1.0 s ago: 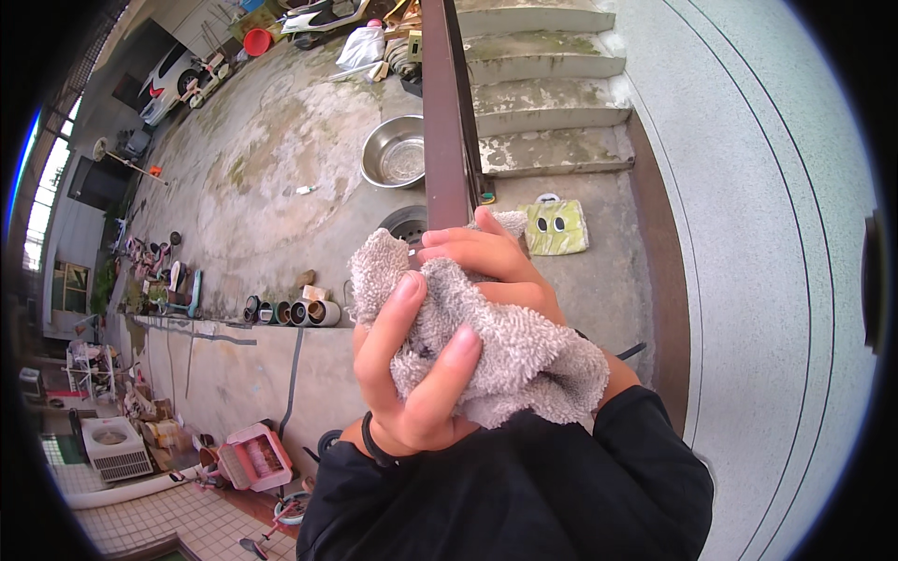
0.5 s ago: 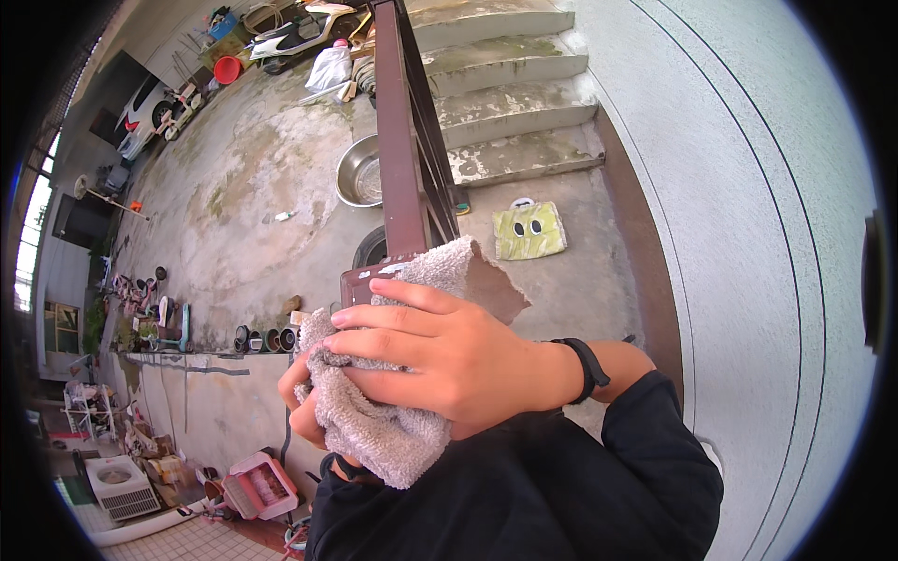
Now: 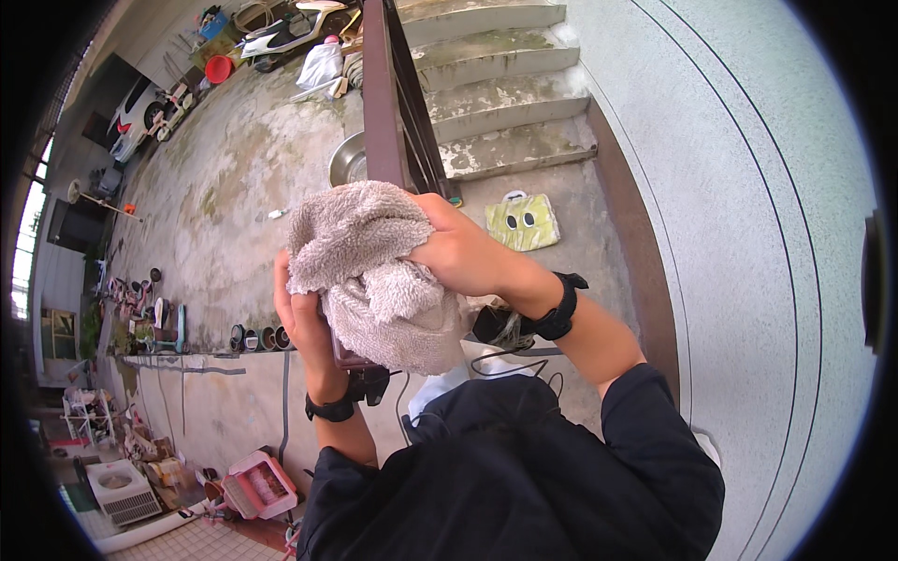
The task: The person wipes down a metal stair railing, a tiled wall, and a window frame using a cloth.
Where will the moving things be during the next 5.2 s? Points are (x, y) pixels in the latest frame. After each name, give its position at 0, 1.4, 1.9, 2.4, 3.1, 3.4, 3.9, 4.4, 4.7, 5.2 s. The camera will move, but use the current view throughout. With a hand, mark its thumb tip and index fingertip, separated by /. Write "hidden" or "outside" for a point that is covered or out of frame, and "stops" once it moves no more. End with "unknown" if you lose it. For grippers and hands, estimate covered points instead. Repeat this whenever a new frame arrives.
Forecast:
gray terry cloth: (376, 273) (377, 298) (379, 298) (390, 238) (421, 330) (479, 371) (501, 372) (464, 347) (464, 338) (497, 366)
left hand: (301, 275)/(307, 235) (294, 363)/(296, 292) (293, 347)/(298, 285) (310, 295)/(342, 248) (425, 361)/(377, 333) (443, 392)/(435, 401) (472, 382)/(473, 381) (456, 343)/(450, 333) (456, 332)/(456, 317) (476, 364)/(479, 351)
right hand: (376, 248)/(340, 216) (424, 319)/(378, 242) (439, 324)/(390, 222) (444, 252)/(410, 191) (428, 370)/(412, 356) (473, 347)/(483, 378) (492, 370)/(518, 358) (455, 357)/(471, 362) (459, 360)/(463, 347) (492, 366)/(498, 383)

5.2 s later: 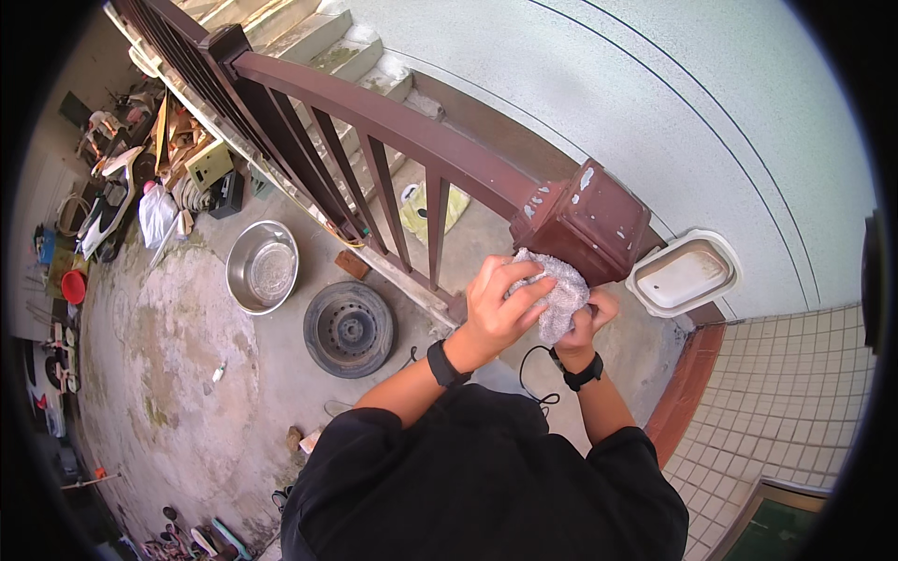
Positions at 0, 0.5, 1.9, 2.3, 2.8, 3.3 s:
gray terry cloth: (554, 290) (493, 227) (470, 154) (376, 106) (402, 144) (489, 186)
left hand: (540, 303)/(548, 282) (490, 231)/(483, 189) (450, 175)/(454, 121) (362, 116)/(357, 78) (401, 167)/(393, 117) (477, 181)/(463, 164)
right hand: (540, 301)/(560, 305) (480, 283)/(497, 243) (441, 212)/(464, 153) (366, 147)/(363, 92) (374, 208)/(387, 139) (419, 254)/(474, 180)

